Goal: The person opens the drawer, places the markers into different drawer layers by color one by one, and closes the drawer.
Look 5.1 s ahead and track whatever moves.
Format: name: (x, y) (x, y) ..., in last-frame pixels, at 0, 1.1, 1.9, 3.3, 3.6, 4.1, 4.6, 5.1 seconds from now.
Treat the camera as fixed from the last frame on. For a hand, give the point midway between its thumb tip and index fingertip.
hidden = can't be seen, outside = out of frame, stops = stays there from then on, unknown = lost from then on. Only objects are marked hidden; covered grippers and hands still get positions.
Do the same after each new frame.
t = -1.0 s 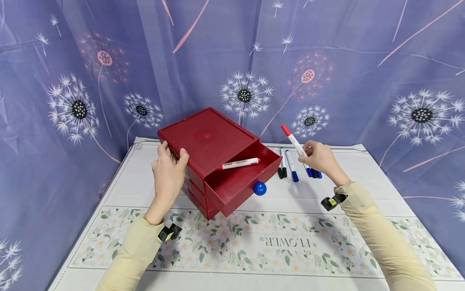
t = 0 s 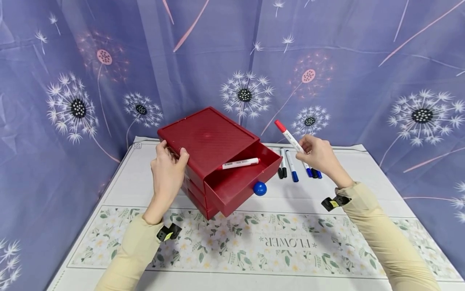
white marker with red cap: (289, 137) (279, 145) (264, 163) (246, 179) stops
right hand: (301, 151) (292, 148) (280, 152) (275, 159) (275, 161) (275, 171) (260, 191) (257, 193)

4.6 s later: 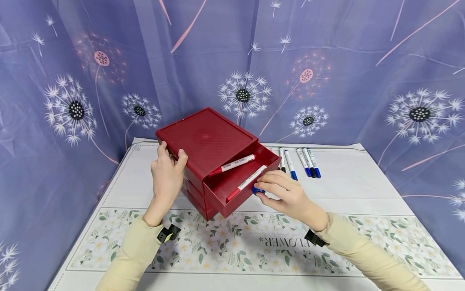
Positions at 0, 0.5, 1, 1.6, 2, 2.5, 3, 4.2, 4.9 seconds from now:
red top drawer with blue knob: (242, 179) (242, 178) (240, 175) (237, 173) (235, 171) (233, 170) (232, 168) stops
right hand: (259, 191) (256, 193) (253, 188) (249, 184) (244, 181) (240, 178) (237, 176) (234, 174) (239, 179)

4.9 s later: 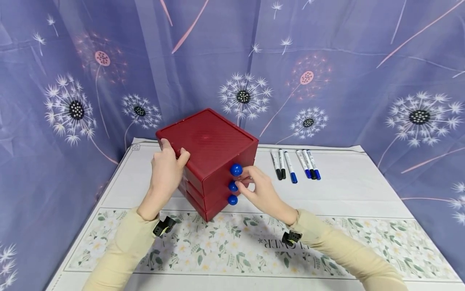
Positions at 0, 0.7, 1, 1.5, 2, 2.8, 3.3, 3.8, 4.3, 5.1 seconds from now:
red middle drawer with blue knob: (229, 185) (229, 185) (228, 185) (230, 187) (232, 188) (233, 189) (234, 190) (235, 192) stops
right hand: (239, 180) (233, 188) (233, 189) (236, 191) (239, 194) (242, 197) (244, 198) (247, 201) (250, 204) (252, 203)

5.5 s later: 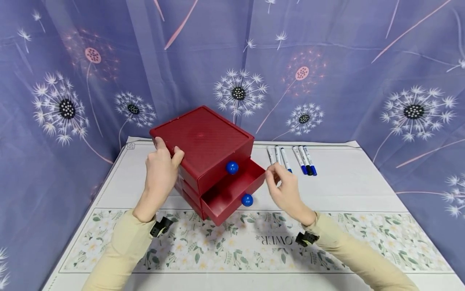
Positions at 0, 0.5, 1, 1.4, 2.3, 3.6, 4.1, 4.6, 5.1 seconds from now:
right hand: (269, 175) (276, 161) (277, 163) (277, 165) (275, 169) (278, 171) stops

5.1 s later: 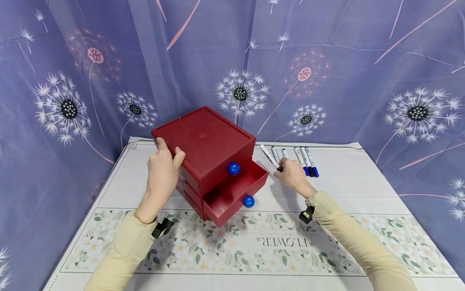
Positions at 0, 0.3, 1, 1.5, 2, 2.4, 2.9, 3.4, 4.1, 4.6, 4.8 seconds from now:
white marker with black cap: (272, 158) (272, 158) (272, 157) (273, 156) (272, 157) (272, 156) (269, 158) (263, 161) (251, 175) (248, 185) (248, 186)
right hand: (281, 171) (282, 171) (283, 170) (283, 167) (284, 165) (283, 162) (281, 160) (277, 158) (267, 162) (263, 171) (262, 173)

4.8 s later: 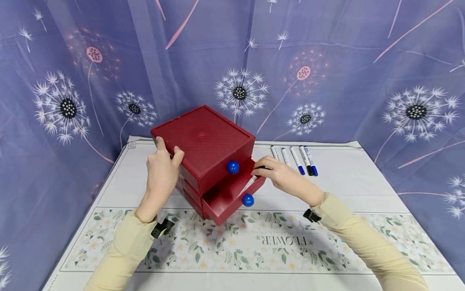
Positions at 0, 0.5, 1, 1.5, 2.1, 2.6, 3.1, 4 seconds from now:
right hand: (261, 172) (261, 174) (261, 172) (272, 162) (279, 155) (281, 161) (281, 166) (282, 167)

